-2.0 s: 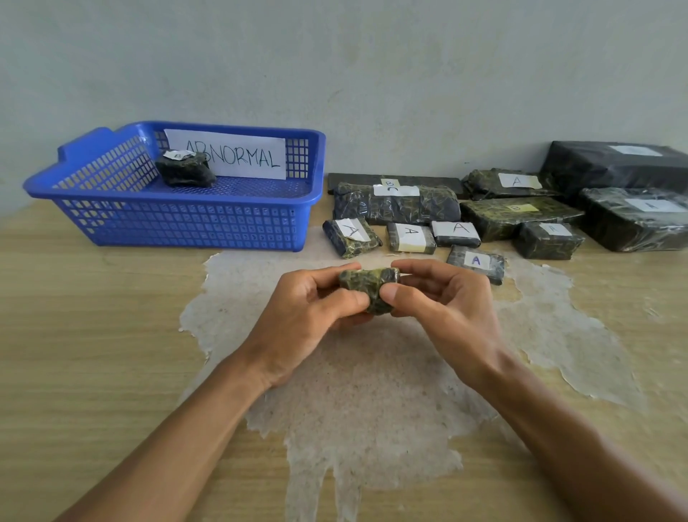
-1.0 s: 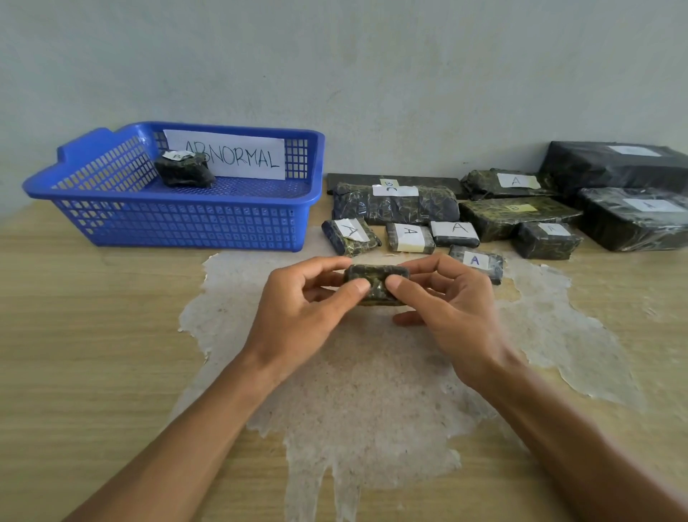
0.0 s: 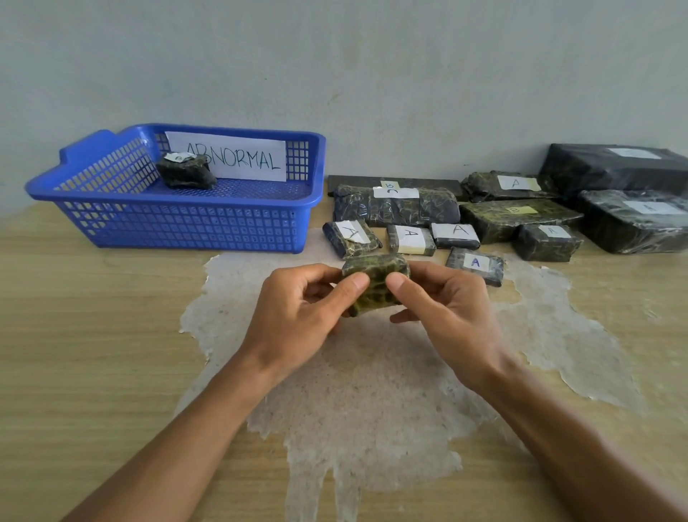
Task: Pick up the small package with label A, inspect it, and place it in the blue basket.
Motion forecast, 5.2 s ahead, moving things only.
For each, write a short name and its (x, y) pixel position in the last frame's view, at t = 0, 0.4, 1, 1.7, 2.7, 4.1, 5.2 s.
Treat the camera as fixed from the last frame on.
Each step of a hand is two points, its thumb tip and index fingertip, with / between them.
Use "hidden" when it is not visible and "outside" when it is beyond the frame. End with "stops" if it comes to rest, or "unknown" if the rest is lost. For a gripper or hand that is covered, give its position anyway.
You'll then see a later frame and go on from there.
small chunky olive package labeled A: (375, 283) (373, 288) (376, 283) (373, 285) (359, 290) (164, 187) (163, 184)
small flat dark square package labeled A: (351, 238) (351, 238) (351, 238) (351, 238) (351, 238) (351, 238) (378, 255)
left hand: (360, 277)/(362, 282) (363, 288)/(355, 263) (365, 291)/(354, 272) (364, 311)/(361, 248) (358, 322)/(356, 258) (145, 204)/(150, 180) (389, 266)/(359, 231)
right hand: (392, 277)/(379, 270) (390, 280)/(378, 278) (385, 304)/(386, 264) (391, 305)/(394, 262) (392, 275)/(367, 274) (292, 287)/(296, 283) (410, 283)/(406, 280)

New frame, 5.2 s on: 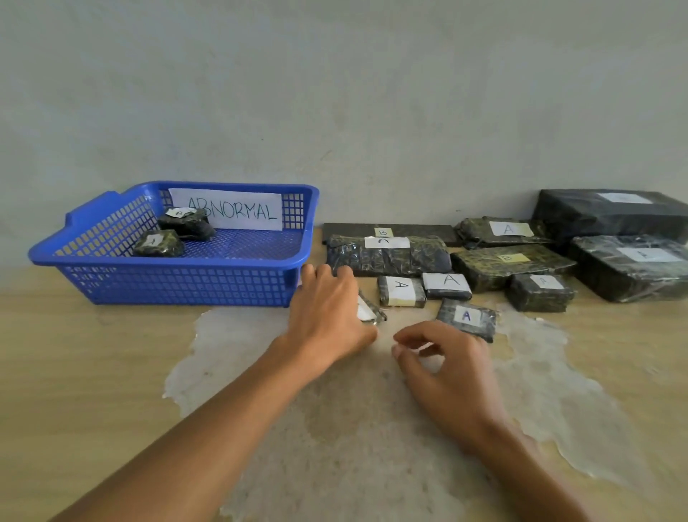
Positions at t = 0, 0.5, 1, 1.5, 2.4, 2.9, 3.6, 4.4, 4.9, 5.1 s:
small flat dark square package labeled A: (365, 310) (377, 349) (369, 358) (363, 367) (369, 371) (355, 359) (365, 341) (373, 339) (371, 352) (368, 349)
left hand: (377, 322)/(348, 285) (381, 329)/(357, 309) (341, 335)/(343, 326) (337, 336)/(343, 335) (354, 347)/(355, 334) (336, 332)/(340, 329) (342, 353)/(347, 339) (347, 355)/(346, 318) (361, 364)/(360, 329) (354, 353)/(353, 328)
right hand: (396, 343)/(393, 340) (402, 337)/(398, 328) (388, 332)/(382, 350) (384, 333)/(378, 356) (386, 341)/(380, 350) (383, 352)/(376, 358) (396, 350)/(383, 343) (375, 364)/(391, 311) (385, 355)/(383, 328) (386, 357)/(376, 324)

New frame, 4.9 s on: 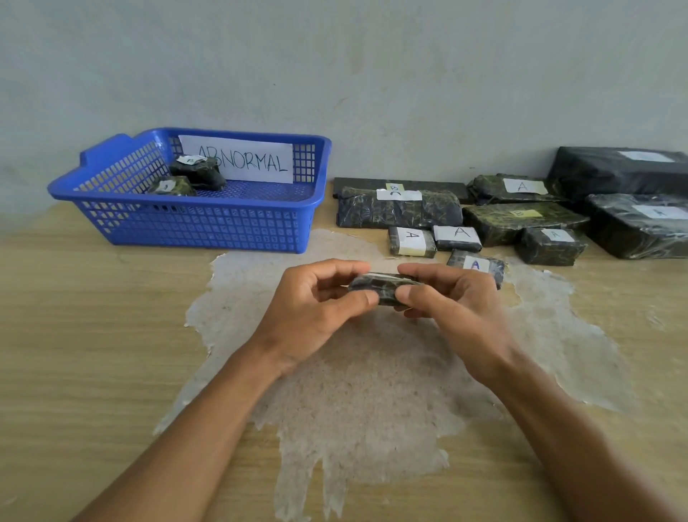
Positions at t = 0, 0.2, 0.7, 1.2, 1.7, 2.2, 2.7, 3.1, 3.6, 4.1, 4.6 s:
small flat dark square package labeled A: (384, 287) (381, 284) (389, 288) (388, 275) (395, 280) (390, 276) (382, 292) (389, 302) (371, 275) (385, 277) (376, 307)
left hand: (374, 296)/(373, 267) (367, 287)/(366, 266) (371, 278)/(365, 252) (354, 274)/(360, 266) (374, 304)/(364, 294) (377, 300)/(365, 276) (364, 293)/(366, 265) (365, 275)/(362, 246) (364, 282)/(365, 258) (388, 313)/(390, 286) (357, 272)/(362, 265)
right hand: (397, 290)/(395, 269) (398, 291)/(389, 263) (402, 279)/(395, 274) (398, 294)/(392, 273) (398, 290)/(395, 269) (388, 316)/(389, 268) (395, 282)/(387, 274) (402, 281)/(391, 277) (396, 279)/(399, 256) (401, 271)/(389, 292) (401, 291)/(401, 313)

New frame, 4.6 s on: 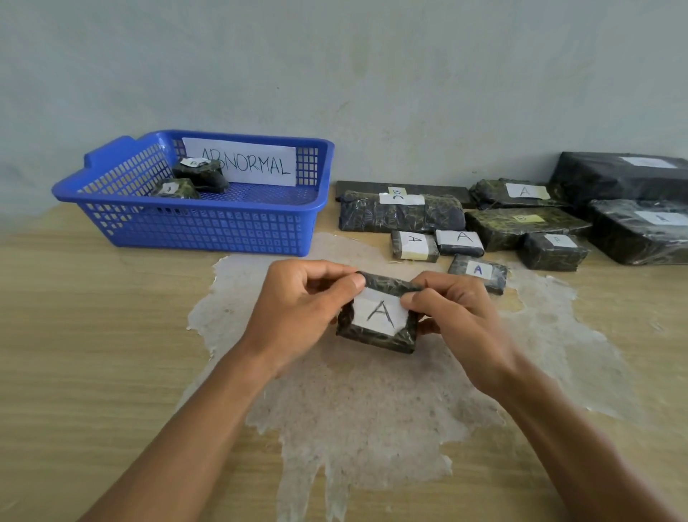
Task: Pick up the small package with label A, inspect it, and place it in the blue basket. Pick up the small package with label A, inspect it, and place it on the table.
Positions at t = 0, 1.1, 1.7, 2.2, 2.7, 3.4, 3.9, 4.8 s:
small flat dark square package labeled A: (380, 312) (390, 299) (382, 286) (366, 287) (245, 161) (254, 185) stops
left hand: (361, 277)/(365, 270) (365, 299)/(365, 284) (354, 293)/(351, 260) (372, 325)/(372, 246) (259, 200)/(252, 137) (246, 196)/(250, 177) (292, 155)/(296, 134) (431, 265)/(399, 232)
right hand: (404, 296)/(404, 318) (413, 276)/(402, 279) (402, 294)/(403, 299) (390, 284)/(390, 292) (340, 296)/(337, 290) (323, 283)/(325, 281) (326, 284)/(325, 280) (436, 262)/(441, 259)

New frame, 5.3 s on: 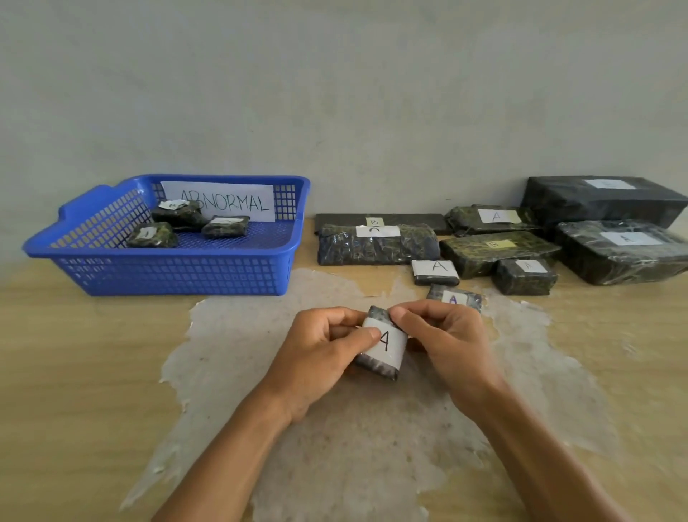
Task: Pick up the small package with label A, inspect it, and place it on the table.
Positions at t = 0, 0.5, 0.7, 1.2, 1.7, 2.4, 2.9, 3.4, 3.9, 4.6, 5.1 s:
small grey package with wraparound A label: (382, 342) (386, 355) (372, 354) (378, 359) (375, 351) (363, 326) (370, 324) (367, 328) (371, 322) (368, 325) (373, 337)
left hand: (375, 332)/(384, 324) (372, 329)/(377, 336) (358, 323)/(364, 336) (365, 330)/(367, 342) (366, 329)/(369, 330) (348, 339)/(355, 325) (362, 352)/(364, 318) (337, 342)/(376, 327) (361, 328)/(354, 308) (371, 338)/(372, 317) (370, 328)/(370, 315)
right hand: (394, 310)/(385, 315) (396, 320)/(387, 329) (386, 321)/(375, 322) (385, 325)/(377, 340) (386, 326)/(375, 340) (375, 351)/(377, 309) (379, 347)/(385, 306) (391, 323)/(387, 277) (390, 329)/(386, 309) (394, 316)/(390, 318) (392, 322)/(383, 321)

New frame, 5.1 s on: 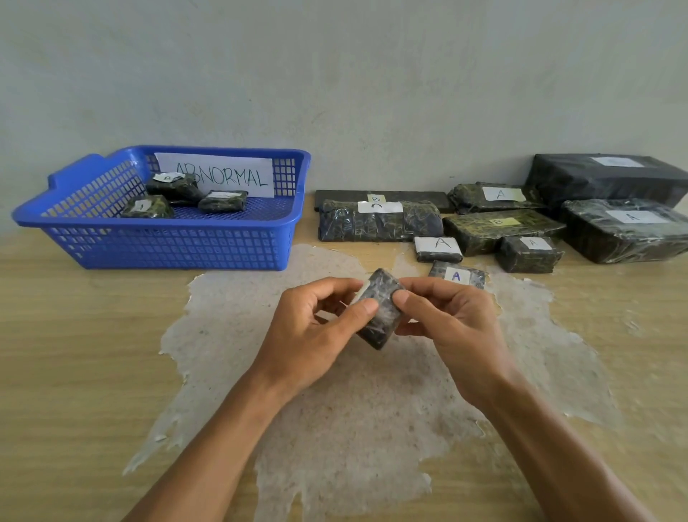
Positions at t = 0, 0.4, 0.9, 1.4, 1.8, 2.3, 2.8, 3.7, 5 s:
small grey package with wraparound A label: (376, 309) (366, 319) (380, 313) (368, 301) (375, 299) (374, 298) (377, 301) (376, 288) (378, 305)
left hand: (374, 300)/(374, 287) (354, 292)/(360, 293) (368, 308)/(369, 282) (361, 307)/(358, 272) (369, 325)/(362, 268) (362, 306)/(363, 280) (367, 310)/(363, 283) (365, 309)/(363, 279) (354, 301)/(361, 310)
right hand: (396, 294)/(387, 293) (387, 298)/(373, 303) (395, 294)/(387, 310) (378, 318)/(371, 308) (384, 310)/(379, 303) (379, 331)/(383, 269) (386, 320)/(382, 277) (406, 285)/(387, 273) (399, 299)/(395, 277)

